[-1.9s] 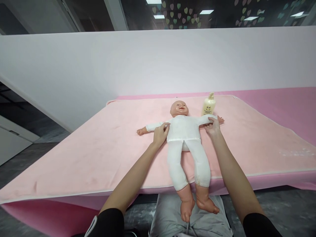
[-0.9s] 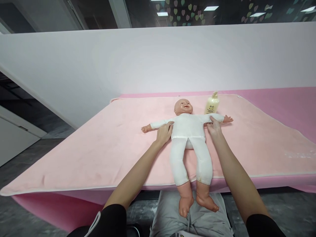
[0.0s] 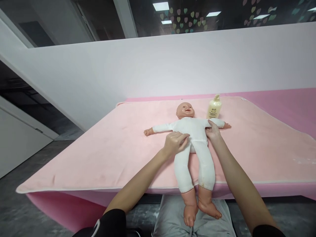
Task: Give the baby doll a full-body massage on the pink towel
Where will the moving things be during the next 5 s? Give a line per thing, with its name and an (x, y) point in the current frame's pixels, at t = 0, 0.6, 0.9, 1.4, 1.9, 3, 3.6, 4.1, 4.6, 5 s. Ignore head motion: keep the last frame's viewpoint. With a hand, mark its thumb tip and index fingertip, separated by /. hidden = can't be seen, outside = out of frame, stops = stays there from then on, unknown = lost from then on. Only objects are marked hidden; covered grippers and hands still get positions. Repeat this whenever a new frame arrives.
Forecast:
left hand: (186, 138)/(188, 137) (202, 200)/(203, 195) (207, 223)/(205, 209) (161, 181)/(160, 174) (167, 163)/(152, 152) (178, 163)/(172, 148) (180, 183)/(175, 163) (182, 163)/(175, 145) (186, 143)/(179, 129) (185, 180)/(183, 162)

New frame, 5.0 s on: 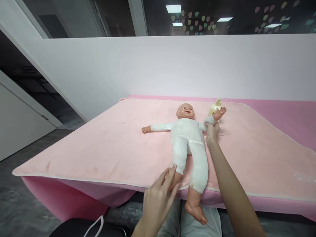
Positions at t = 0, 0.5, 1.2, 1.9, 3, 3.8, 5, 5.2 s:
left hand: (176, 183)/(176, 164) (179, 168)/(175, 151) (177, 169)/(173, 149) (172, 180)/(169, 161) unknown
right hand: (206, 124)/(208, 120) (206, 124)/(208, 121) (205, 124)/(209, 119) (211, 123)/(216, 121) (230, 129)/(236, 127) (194, 197)/(209, 192) (194, 157)/(197, 151) (195, 188)/(202, 180)

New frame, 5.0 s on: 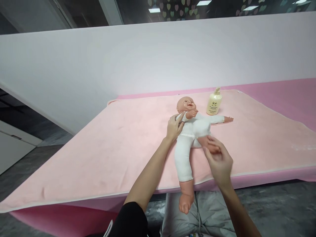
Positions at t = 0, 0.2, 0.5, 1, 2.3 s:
left hand: (183, 121)/(183, 112) (179, 118)/(177, 109) (181, 122)/(183, 112) (178, 118)/(175, 110) (180, 120)/(178, 111)
right hand: (206, 148)/(208, 142) (215, 178)/(221, 169) (205, 144)/(205, 132) (217, 165)/(229, 154) (205, 163)/(208, 151)

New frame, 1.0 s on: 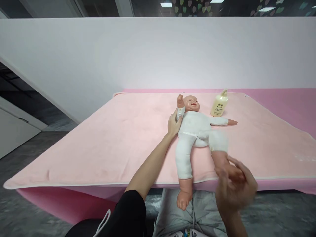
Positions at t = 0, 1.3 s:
right hand: (219, 167)/(232, 157) (206, 163)/(210, 152)

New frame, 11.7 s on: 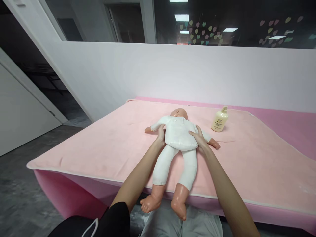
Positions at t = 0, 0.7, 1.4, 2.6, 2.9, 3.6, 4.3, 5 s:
baby doll in white bodysuit: (180, 134) (185, 137) stops
right hand: (189, 131)/(195, 125) (192, 134)/(197, 126) (194, 130)/(197, 128) (195, 130)/(197, 128) (196, 130)/(198, 130) (190, 149)/(189, 141) (189, 136)/(193, 141) (190, 137)/(189, 136)

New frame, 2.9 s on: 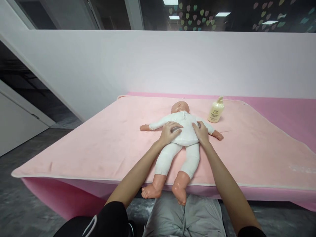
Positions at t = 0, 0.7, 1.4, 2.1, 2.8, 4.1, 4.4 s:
left hand: (182, 131)/(184, 130) (181, 128)/(183, 128) (183, 133)/(183, 133) (178, 124)/(179, 122) (181, 127)/(182, 127) (180, 122)/(181, 122) (179, 121)/(180, 121)
right hand: (193, 123)/(195, 122) (188, 142)/(187, 134) (186, 129)/(191, 134) (187, 130)/(186, 130) (187, 124)/(186, 124) (189, 120)/(188, 121) (188, 121)/(188, 121)

